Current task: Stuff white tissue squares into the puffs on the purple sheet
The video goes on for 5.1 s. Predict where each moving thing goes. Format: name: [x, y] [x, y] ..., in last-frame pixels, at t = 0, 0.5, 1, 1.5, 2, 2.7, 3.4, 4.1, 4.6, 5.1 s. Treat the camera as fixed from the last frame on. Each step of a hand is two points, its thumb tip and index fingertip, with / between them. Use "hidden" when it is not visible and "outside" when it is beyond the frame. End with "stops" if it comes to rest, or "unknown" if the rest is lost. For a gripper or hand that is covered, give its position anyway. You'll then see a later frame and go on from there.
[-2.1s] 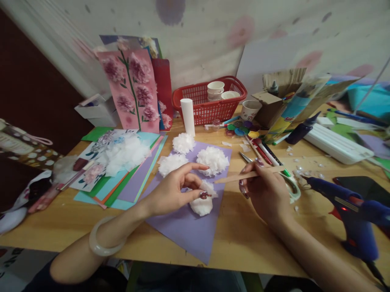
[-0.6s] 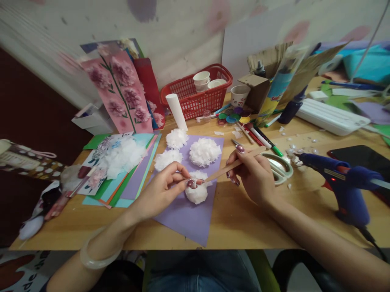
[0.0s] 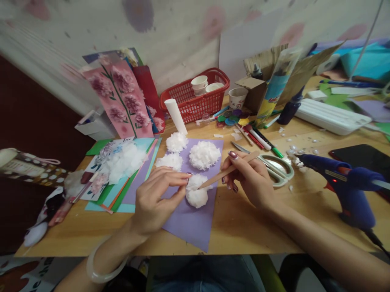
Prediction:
flat wooden pointed stick: [230, 170] [230, 168] [229, 168] [230, 167] [231, 168] [240, 173] [228, 177] [237, 171] [236, 163] [233, 163]
white tissue square: [193, 182] [196, 188] [194, 185] [194, 181] [200, 186] [203, 185] [201, 186] hidden hidden hidden
left hand: [184, 184]/[188, 188] [192, 189]/[191, 185] [195, 188]/[185, 171] [191, 186]/[187, 183] [194, 188]/[198, 188] [200, 184]/[205, 182] [196, 182]/[204, 179] [167, 189]/[176, 187] [116, 162]/[120, 155] [122, 150]/[124, 148]
right hand: [229, 152]/[223, 169] [229, 152]/[224, 167] [228, 153]/[223, 169] [230, 150]/[225, 165] [225, 155]/[223, 173] [237, 158]/[229, 177] [220, 167]/[220, 181] [233, 154]/[229, 173] [231, 147]/[230, 164] [227, 148]/[229, 165]

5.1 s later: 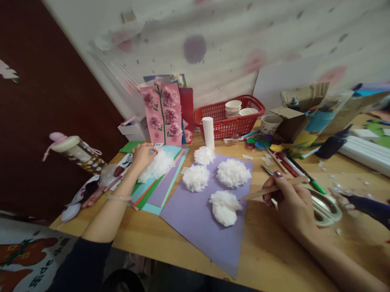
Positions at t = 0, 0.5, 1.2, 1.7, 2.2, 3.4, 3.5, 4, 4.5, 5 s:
flat wooden pointed stick: [274, 188] [249, 165] [247, 178] [248, 179] [255, 177] [263, 190] [261, 191] [261, 190] [262, 194] [259, 197]
white tissue square: hidden [203, 173] [213, 185] [216, 189] [215, 187] [222, 197] [225, 197] [229, 200] [228, 201] hidden
left hand: [156, 153]/[157, 153] [201, 176]/[199, 173] [215, 187]/[214, 184] [215, 188]/[219, 186] [216, 191]/[217, 185] [217, 195]/[218, 193] [219, 197]/[221, 197] [225, 203]/[228, 189] [223, 202]/[229, 183] [204, 189]/[212, 178]
right hand: [269, 172]/[268, 189] [251, 155]/[241, 166] [247, 165]/[241, 179] [247, 166]/[240, 179] [256, 163]/[250, 176] [262, 172]/[256, 193] [259, 174]/[253, 193] [261, 174]/[251, 192] [260, 181]/[250, 197] [254, 185]/[247, 200]

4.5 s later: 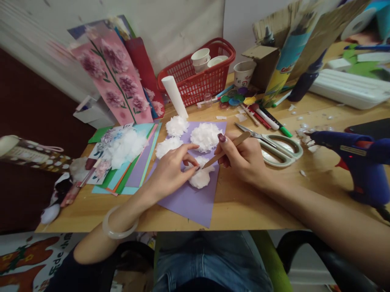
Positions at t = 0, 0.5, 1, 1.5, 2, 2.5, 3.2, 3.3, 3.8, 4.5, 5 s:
flat wooden pointed stick: [226, 150] [224, 153] [237, 144] [238, 133] [234, 137] [231, 139] [233, 136] [232, 137] [229, 140] [222, 148] [219, 152]
white tissue square: hidden hidden hidden hidden hidden hidden [170, 155] [167, 154] [128, 165] [188, 171] [190, 171]
white tissue square: hidden hidden hidden hidden hidden hidden hidden hidden [137, 168] [143, 173] [143, 173]
left hand: [196, 167]/[199, 148] [174, 159]/[180, 146] [124, 148]/[128, 143] [127, 133]/[128, 131] [129, 130]/[126, 128] [127, 133]/[127, 132] [167, 160]/[170, 148] [162, 160]/[164, 148] [130, 168]/[131, 156] [186, 176]/[176, 147] [191, 175]/[184, 152]
right hand: [221, 137]/[216, 156] [216, 142]/[214, 159] [230, 123]/[230, 150] [232, 125]/[226, 135] [226, 131]/[222, 145] [224, 132]/[220, 145] [231, 122]/[221, 141] [229, 123]/[221, 141] [225, 126]/[218, 143] [215, 135]/[211, 156] [215, 137]/[211, 157]

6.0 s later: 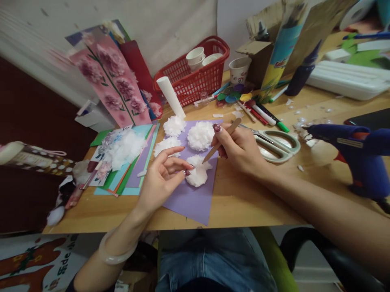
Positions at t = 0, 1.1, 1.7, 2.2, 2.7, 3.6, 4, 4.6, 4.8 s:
flat wooden pointed stick: [221, 141] [223, 146] [222, 149] [215, 153] [226, 146] [218, 142] [215, 148] [226, 139] [225, 145]
white tissue square: [142, 174] [142, 174] [142, 174] [142, 174] [142, 174] [186, 170] [191, 174] [189, 170] [190, 170]
left hand: [192, 171]/[184, 151] [197, 167]/[185, 139] [196, 165]/[189, 140] [172, 155]/[168, 139] unknown
right hand: [215, 125]/[214, 147] [216, 133]/[214, 153] [213, 138]/[214, 157] [205, 147]/[210, 160] [219, 133]/[218, 153] [214, 121]/[213, 143] [211, 125]/[210, 150] [224, 117]/[217, 145] [220, 124]/[217, 150]

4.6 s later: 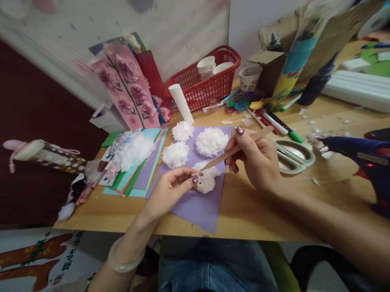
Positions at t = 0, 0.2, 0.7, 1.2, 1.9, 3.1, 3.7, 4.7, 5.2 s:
flat wooden pointed stick: [237, 148] [236, 154] [238, 148] [233, 151] [235, 157] [235, 159] [231, 157] hidden hidden
white tissue square: [197, 177] [198, 176] [207, 180] [211, 174] [206, 174] hidden hidden hidden hidden
left hand: [199, 180]/[201, 176] [194, 178]/[200, 175] [205, 181]/[214, 177] [209, 180]/[205, 170] [205, 176]/[201, 162] [190, 196]/[181, 166] [192, 197]/[185, 166] [130, 126]/[134, 126] [137, 133]/[143, 130]
right hand: [237, 128]/[227, 153] [231, 134]/[226, 158] [235, 130]/[228, 155] [227, 136]/[226, 155] [227, 144]/[224, 161] [226, 149]/[225, 166] [224, 146]/[224, 164] unknown

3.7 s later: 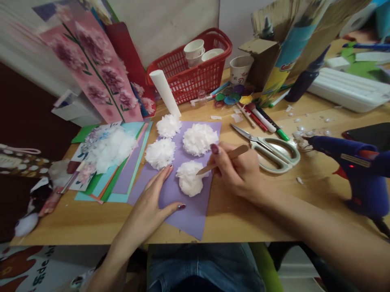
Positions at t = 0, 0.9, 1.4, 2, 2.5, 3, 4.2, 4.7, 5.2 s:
flat wooden pointed stick: [222, 161] hidden hidden [228, 136] [267, 180] [254, 205] [214, 180] [246, 194] [236, 130]
white tissue square: hidden hidden hidden [110, 109] [190, 176] [197, 179] hidden hidden hidden
left hand: [179, 200]/[171, 167] [103, 119]/[109, 119] [114, 128]/[122, 124] [110, 110]/[119, 111] [184, 180]/[185, 178] [191, 178]/[196, 180] [179, 202]/[174, 159] [178, 202]/[177, 163] [128, 158]/[138, 153]

